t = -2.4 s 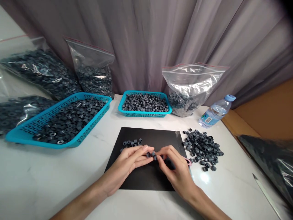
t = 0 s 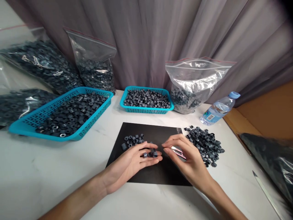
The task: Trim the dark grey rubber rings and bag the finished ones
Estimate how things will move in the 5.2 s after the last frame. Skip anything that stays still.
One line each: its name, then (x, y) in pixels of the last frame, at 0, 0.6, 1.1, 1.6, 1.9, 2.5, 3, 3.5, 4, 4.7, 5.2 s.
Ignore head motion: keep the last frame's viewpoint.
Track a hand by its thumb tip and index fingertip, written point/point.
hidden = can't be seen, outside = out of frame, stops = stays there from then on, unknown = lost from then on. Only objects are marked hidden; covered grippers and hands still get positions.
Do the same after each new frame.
handful of dark grey rubber rings: (151, 154) (153, 155) (118, 136) (140, 161) (140, 160) (143, 162) (145, 158) (145, 164) (110, 131) (122, 138) (129, 142)
dark grey rubber ring: hidden hidden hidden hidden hidden hidden hidden hidden (142, 139) (144, 138) (146, 130)
left hand: (148, 143)/(158, 147) (147, 140)/(160, 148) (129, 122)/(121, 134) (149, 144)/(154, 156) (148, 144)/(152, 156) (155, 153)/(160, 154) (158, 159)/(161, 156) (159, 163)/(162, 164) (119, 123)/(117, 131) (128, 139)/(125, 141) (136, 133)/(137, 140)
right hand: (168, 149)/(164, 148) (167, 151)/(162, 145) (151, 156)/(143, 147) (148, 159)/(144, 150) (151, 155)/(149, 159) (157, 160)/(153, 152) (164, 149)/(161, 145) (154, 141)/(150, 138) (142, 138)/(142, 137) (144, 135)/(144, 137) (147, 130)/(147, 131)

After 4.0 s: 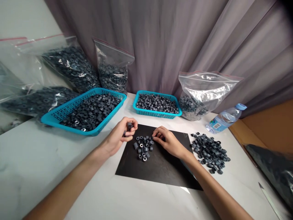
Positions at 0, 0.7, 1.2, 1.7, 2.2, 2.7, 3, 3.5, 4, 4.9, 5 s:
handful of dark grey rubber rings: (129, 127) (138, 135) (143, 140) (144, 140) (145, 144) (149, 144) (147, 141) (145, 140) (140, 134) (132, 124) (131, 131)
dark grey rubber ring: (153, 138) (156, 138) (159, 130) (158, 133) (152, 138) (155, 135) (152, 135) hidden hidden hidden hidden
left hand: (137, 121)/(135, 128) (141, 136)/(138, 139) (149, 132)/(150, 138) (150, 130)/(151, 139) (152, 131)/(153, 142) (155, 132)/(158, 143) (152, 131)/(159, 139) (150, 127)/(154, 137) (140, 125)/(138, 130) (143, 124)/(141, 128) (142, 122)/(141, 126)
right hand: (154, 137)/(153, 137) (156, 135)/(155, 137) (161, 129)/(159, 131) (159, 132)/(157, 131) (155, 137)/(153, 136) (160, 132)/(159, 134) (165, 125)/(164, 128) (160, 130)/(152, 130) (153, 140)/(144, 137) (156, 137)/(153, 135) (155, 139)/(153, 136)

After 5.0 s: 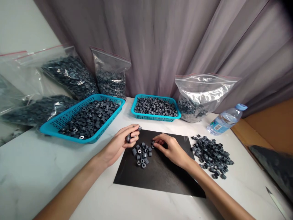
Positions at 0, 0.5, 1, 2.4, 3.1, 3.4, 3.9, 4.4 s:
handful of dark grey rubber rings: (129, 137) (142, 148) (143, 148) (146, 151) (146, 148) (144, 148) (143, 150) (146, 149)
left hand: (140, 128)/(139, 132) (148, 140)/(148, 144) (150, 139)/(155, 143) (155, 139)/(153, 149) (153, 137)/(155, 145) (152, 137)/(153, 144) (151, 138)/(150, 147) (152, 139)/(155, 144)

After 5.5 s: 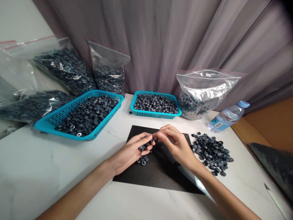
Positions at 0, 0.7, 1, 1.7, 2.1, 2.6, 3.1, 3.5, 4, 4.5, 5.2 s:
handful of dark grey rubber rings: (146, 145) (138, 138) (134, 138) (139, 139) (140, 138) (141, 138) (140, 138) (139, 143) (136, 135) (129, 131) (133, 136)
dark grey rubber ring: (130, 112) (130, 112) (136, 115) (153, 124) (154, 126) (150, 131) (154, 126) hidden hidden hidden hidden
dark grey rubber ring: hidden (157, 148) (157, 148) (157, 148) (157, 148) (157, 148) (157, 148) (159, 145) (160, 143) (147, 127) (138, 130)
left hand: (153, 136)/(156, 140) (144, 130)/(147, 135) (139, 130)/(143, 136) (143, 130)/(148, 132) (143, 130)/(147, 130) (145, 129)/(150, 131) (144, 130)/(148, 132) (145, 133)/(148, 133) (140, 127)/(145, 130) (136, 124)/(136, 127) (139, 127)/(139, 132)
right hand: (159, 135)/(154, 137) (132, 133)/(126, 123) unknown

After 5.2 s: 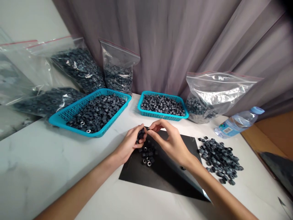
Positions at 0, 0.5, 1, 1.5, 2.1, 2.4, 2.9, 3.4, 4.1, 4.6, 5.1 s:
handful of dark grey rubber rings: (141, 134) (143, 138) (139, 134) (134, 129) (146, 135) (147, 134) (145, 138) (148, 141) (149, 141) (150, 143) (144, 134)
dark grey rubber ring: hidden hidden hidden (145, 138) (155, 130) (156, 132) (154, 129) hidden hidden hidden hidden
left hand: (147, 126)/(146, 131) (147, 128)/(150, 133) (144, 124)/(147, 131) (139, 119)/(141, 127) (153, 128)/(153, 136) (155, 131)/(153, 138) (154, 127)/(150, 136) (153, 127)/(161, 136) (154, 129)/(161, 136) (154, 129)/(159, 139) (149, 122)/(151, 133)
right hand: (150, 132)/(149, 131) (151, 134)/(147, 130) (145, 143)/(143, 140) (145, 141)/(143, 137) (157, 135)/(156, 131) (158, 136)/(155, 130) (163, 131)/(162, 129) (156, 136)/(152, 131) (159, 138)/(151, 131) (158, 140)/(153, 133) (163, 161)/(156, 147)

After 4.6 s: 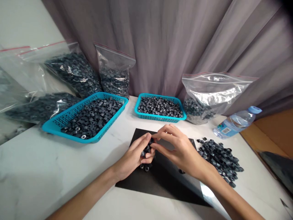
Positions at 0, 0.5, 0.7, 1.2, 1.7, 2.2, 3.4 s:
handful of dark grey rubber rings: (147, 149) (141, 140) (152, 136) hidden hidden hidden hidden
left hand: (151, 134)/(156, 144) (146, 127)/(148, 138) (158, 125)/(155, 138) (235, 57)/(221, 63) (209, 79)/(211, 81) (213, 84)/(215, 78) (227, 125)/(219, 124)
right hand: (155, 145)/(149, 138) (162, 166)/(153, 152) (157, 164)/(149, 154) (149, 155)/(149, 152) (150, 154)/(150, 152) (154, 156)/(153, 154) (140, 182)/(140, 174)

